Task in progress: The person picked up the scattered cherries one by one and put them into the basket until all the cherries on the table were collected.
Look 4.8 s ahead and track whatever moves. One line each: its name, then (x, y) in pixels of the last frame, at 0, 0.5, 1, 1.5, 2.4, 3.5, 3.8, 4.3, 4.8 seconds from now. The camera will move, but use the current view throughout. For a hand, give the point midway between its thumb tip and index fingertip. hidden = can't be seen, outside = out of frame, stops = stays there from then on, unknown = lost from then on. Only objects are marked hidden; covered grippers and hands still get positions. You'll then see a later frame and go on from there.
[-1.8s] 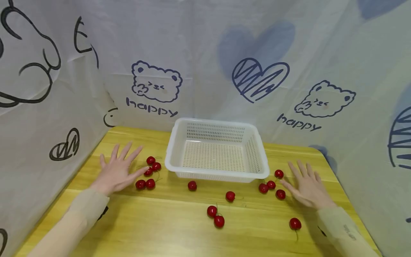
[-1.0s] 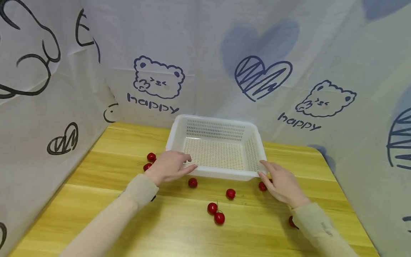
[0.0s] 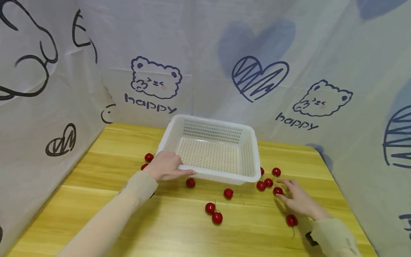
white plastic basket: (209, 149) (212, 151) (212, 152) (212, 151) (212, 151) (212, 151) (213, 152) (213, 156) (213, 161)
red cherry: (278, 192) (278, 193) (278, 192) (275, 176) (248, 134) (214, 141) (217, 159) stops
left hand: (191, 167) (194, 169) (189, 173) (189, 172) (190, 172) (189, 174) (187, 175) (190, 180) (193, 184)
right hand: (270, 185) (269, 191) (269, 191) (267, 174) (243, 136) (217, 137) (218, 134) (233, 135) (271, 157)

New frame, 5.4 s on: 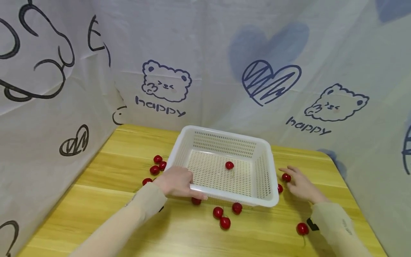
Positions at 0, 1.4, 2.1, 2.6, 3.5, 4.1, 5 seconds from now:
red cherry: (286, 178) (287, 182) (290, 174) (290, 159) (258, 135) (227, 138) (218, 150)
right hand: (277, 174) (277, 183) (279, 174) (279, 159) (249, 136) (221, 140) (216, 152)

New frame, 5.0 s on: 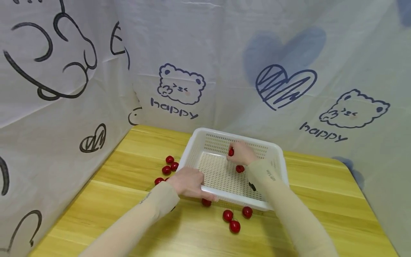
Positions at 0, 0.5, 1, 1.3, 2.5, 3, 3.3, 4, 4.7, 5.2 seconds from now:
red cherry: (291, 193) (291, 193) (291, 193) (291, 193) (291, 193) (291, 193) (291, 195) (296, 199) (300, 200) (301, 198)
right hand: (227, 154) (228, 156) (235, 153) (243, 154) (292, 181) (282, 191) (282, 194) (286, 198) (290, 201) (289, 198)

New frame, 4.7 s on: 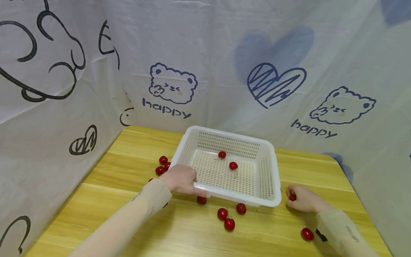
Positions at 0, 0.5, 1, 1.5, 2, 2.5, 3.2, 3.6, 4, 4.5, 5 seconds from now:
red cherry: (292, 196) (293, 194) (296, 185) (297, 175) (291, 163) (277, 149) (249, 137) (237, 139) (230, 144) (229, 149) (230, 154)
right hand: (283, 197) (282, 195) (285, 186) (285, 175) (280, 164) (266, 151) (239, 140) (229, 142) (224, 147) (224, 152) (226, 156)

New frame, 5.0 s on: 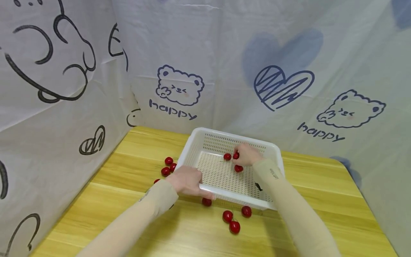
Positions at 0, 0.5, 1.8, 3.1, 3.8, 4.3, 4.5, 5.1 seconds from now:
red cherry: (314, 239) (314, 239) (314, 239) (314, 239) (314, 236) (313, 230) (313, 229) (309, 221)
right hand: (232, 158) (231, 159) (253, 144) (294, 213) (303, 230) (299, 226) (299, 226) (295, 219)

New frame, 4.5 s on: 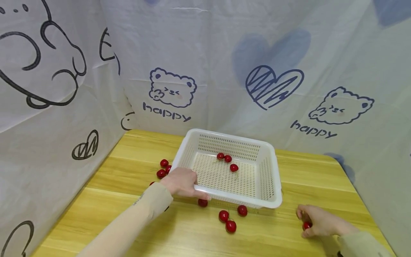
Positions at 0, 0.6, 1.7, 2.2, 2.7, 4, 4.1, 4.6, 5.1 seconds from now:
red cherry: (307, 226) (303, 218) (296, 192) (294, 178) (280, 166) (237, 148) (237, 150) (235, 155) (235, 157)
right hand: (294, 222) (289, 216) (281, 192) (279, 179) (267, 168) (231, 150) (231, 152) (229, 157) (229, 157)

